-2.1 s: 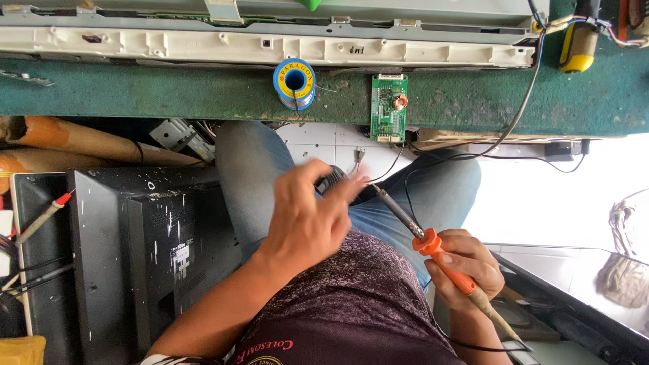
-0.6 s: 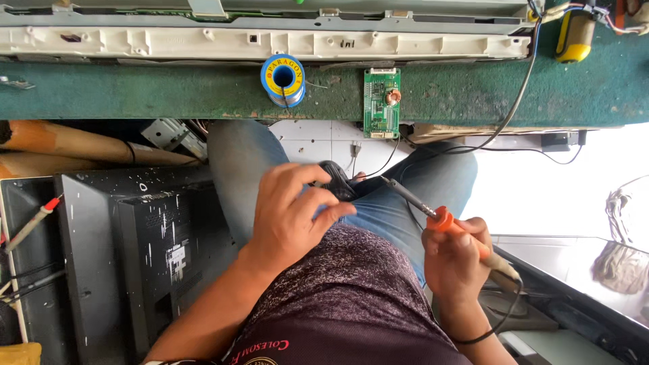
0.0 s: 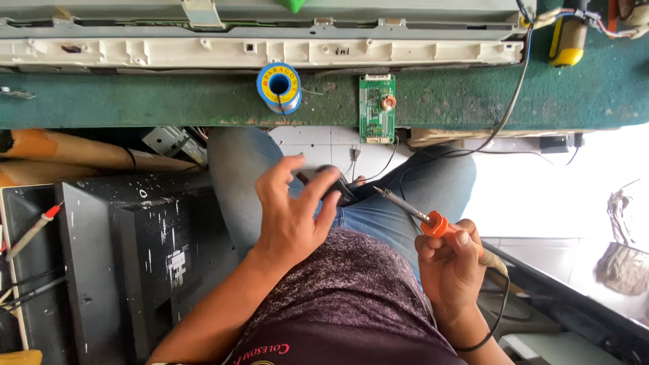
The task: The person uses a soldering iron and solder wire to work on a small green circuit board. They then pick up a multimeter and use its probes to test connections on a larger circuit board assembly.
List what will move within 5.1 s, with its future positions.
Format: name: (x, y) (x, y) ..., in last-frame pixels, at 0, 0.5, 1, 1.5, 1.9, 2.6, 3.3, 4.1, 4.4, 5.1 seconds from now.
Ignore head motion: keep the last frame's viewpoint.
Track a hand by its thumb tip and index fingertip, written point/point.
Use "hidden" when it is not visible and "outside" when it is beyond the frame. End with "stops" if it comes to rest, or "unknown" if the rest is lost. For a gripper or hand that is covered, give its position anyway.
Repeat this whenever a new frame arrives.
orange-handled soldering iron: (436, 225) (451, 257) (469, 228) (451, 201) (443, 199) (451, 198) (492, 202) (427, 210) (423, 207) (422, 206)
blue and yellow solder wire spool: (279, 87) (279, 87) (282, 87) (369, 224) (361, 218) (360, 215) (304, 175) (322, 170) stops
left hand: (336, 193)/(334, 173) (321, 182)/(289, 199) (292, 103)/(254, 81) (379, 246)/(368, 204) (371, 237)/(361, 196) (367, 231)/(366, 194) (349, 156)/(329, 157) (358, 151)/(345, 151) stops
right hand: (457, 232)/(455, 238) (482, 280)/(470, 263) (497, 254)/(491, 235) (392, 244)/(443, 240) (388, 255)/(440, 238) (406, 232)/(449, 237) (502, 243)/(490, 233) (430, 228)/(436, 218) (427, 225)/(435, 215) (426, 222)/(433, 213)

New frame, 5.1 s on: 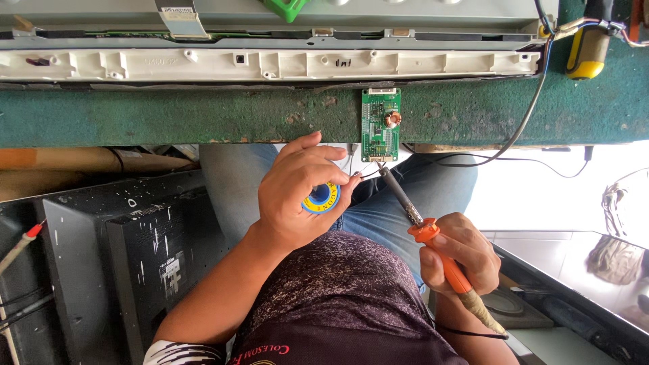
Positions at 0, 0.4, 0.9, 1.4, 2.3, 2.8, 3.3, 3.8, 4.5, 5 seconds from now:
orange-handled soldering iron: (425, 231) (425, 231) (425, 231) (438, 239) (431, 237) (422, 232) stops
blue and yellow solder wire spool: (320, 196) (323, 195) (324, 195) (323, 200) (328, 204) (330, 203) stops
right hand: (429, 249)/(437, 240) (429, 251)/(437, 240) (431, 250)/(438, 240) (446, 260)/(449, 247) (437, 256)/(440, 248) (428, 250)/(433, 242) stops

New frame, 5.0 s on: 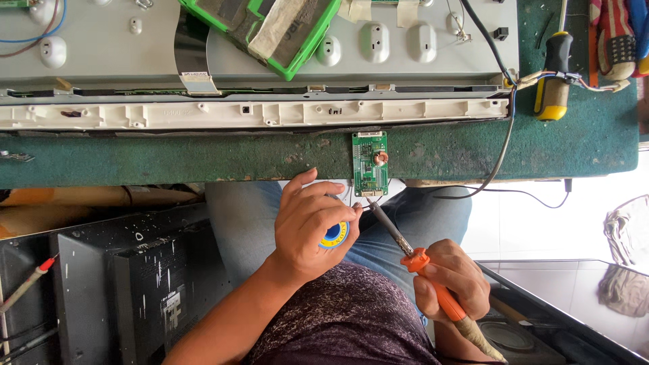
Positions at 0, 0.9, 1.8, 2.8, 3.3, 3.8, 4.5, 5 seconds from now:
orange-handled soldering iron: (416, 261) (424, 269) (420, 261) (418, 259) (434, 284) (429, 278) (489, 321) (501, 354)
blue and yellow solder wire spool: (333, 232) (330, 234) (336, 231) (338, 229) (325, 230) (250, 180) (244, 153) (244, 153)
left hand: (359, 207)/(351, 214) (357, 207)/(348, 215) (361, 207)/(351, 213) (362, 204)/(352, 213) (352, 206)/(341, 210) (286, 172)/(246, 155) (398, 241)/(346, 199) (360, 199)/(351, 163)
right hand: (422, 279)/(427, 270) (432, 291)/(435, 277) (428, 282)/(433, 272) (428, 278)/(431, 269) (451, 305)/(451, 294) (439, 286)/(443, 280) (504, 335)/(504, 330) outside

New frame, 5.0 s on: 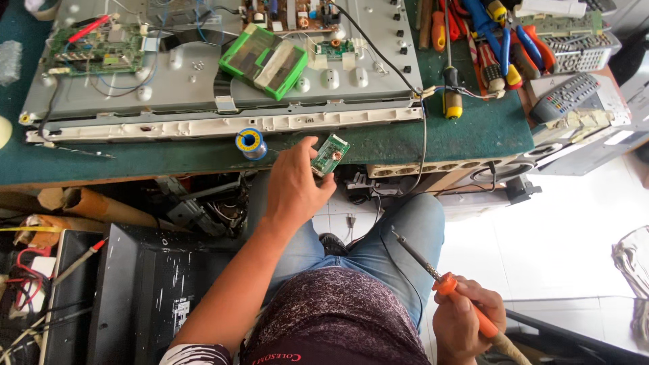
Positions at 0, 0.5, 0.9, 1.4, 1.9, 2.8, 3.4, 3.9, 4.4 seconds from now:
orange-handled soldering iron: (446, 285) (432, 277) (477, 269) (543, 257) (428, 175) (399, 173) (410, 187) (415, 182) (386, 164)
small green circuit board with copper coil: (330, 155) (331, 158) (332, 156) (321, 149) (331, 164) (351, 184) (336, 157) (340, 178) (342, 191)
left hand: (328, 175)/(315, 142) (321, 175)/(314, 145) (313, 171)/(310, 144) (304, 161)/(292, 140) (313, 172)/(308, 146) (337, 198)/(335, 187) (319, 152)/(320, 143) (316, 169)/(328, 162) (298, 198)/(304, 173)
right hand: (458, 297)/(459, 292) (442, 286)/(444, 280) (487, 256)/(486, 276) (555, 245)/(557, 266) (381, 218)/(421, 195) (351, 206)/(393, 190) (374, 222)/(405, 206) (380, 220)/(410, 197) (356, 211)/(384, 183)

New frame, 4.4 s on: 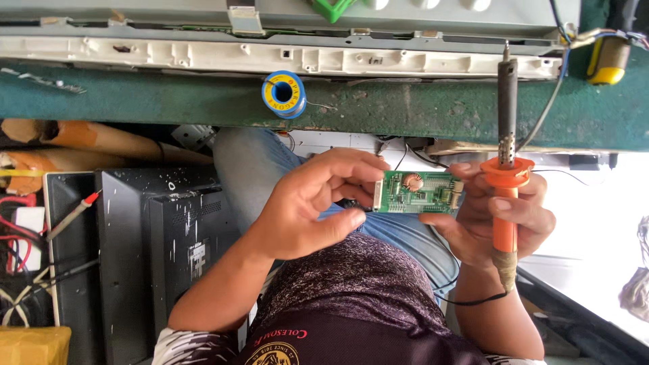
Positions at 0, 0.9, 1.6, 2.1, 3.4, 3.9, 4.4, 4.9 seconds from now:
orange-handled soldering iron: (506, 173) (526, 189) (531, 174) (535, 174) (534, 195) (545, 202) (538, 197) (540, 207)
small green circuit board with copper coil: (418, 193) (431, 208) (433, 200) (434, 201) (433, 212) stops
left hand: (362, 214)/(376, 177) (384, 230)/(386, 210) (383, 200)/(389, 187) (385, 202)/(390, 188) (377, 212)/(386, 209) (379, 214)/(394, 211) (384, 218)/(390, 206) (383, 212)/(389, 198)
right hand: (434, 225)/(500, 208) (440, 241)/(519, 223) (453, 202)/(533, 197) (457, 204)/(530, 200) (450, 245)/(529, 234) (453, 241)/(538, 237) (448, 244)/(530, 232) (444, 246)/(532, 242)

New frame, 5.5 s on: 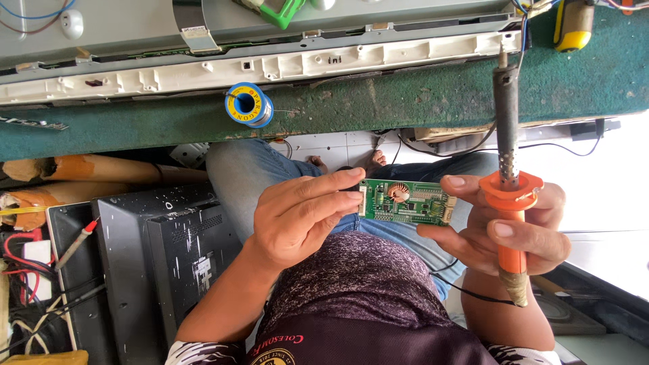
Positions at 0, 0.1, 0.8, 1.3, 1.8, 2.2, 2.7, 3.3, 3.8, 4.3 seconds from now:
orange-handled soldering iron: (510, 191) (509, 189) (517, 194) (512, 196) (509, 194) (502, 192) (501, 187) (482, 169) (455, 147) (475, 201)
small green circuit board with copper coil: (407, 202) (407, 202) (419, 203) (413, 201) (411, 198) (408, 196) (408, 194) (400, 189) (350, 138) (344, 116)
left hand: (350, 207)/(355, 196) (350, 210)/(356, 198) (365, 235)/(378, 223) (356, 227)/(367, 217) (356, 226)/(365, 208) (357, 207)/(358, 194) (357, 209)/(356, 189) (356, 214)/(352, 190) (346, 175)/(335, 169) (350, 162)/(335, 146)
right hand: (472, 234)/(464, 180) (435, 231)/(498, 225) (426, 212)/(500, 227) (430, 219)/(490, 221) (423, 217)/(490, 225) (422, 223)/(486, 223) (424, 225)/(488, 220) (424, 210)/(474, 201) (402, 190)/(443, 176) (484, 223)/(475, 225)

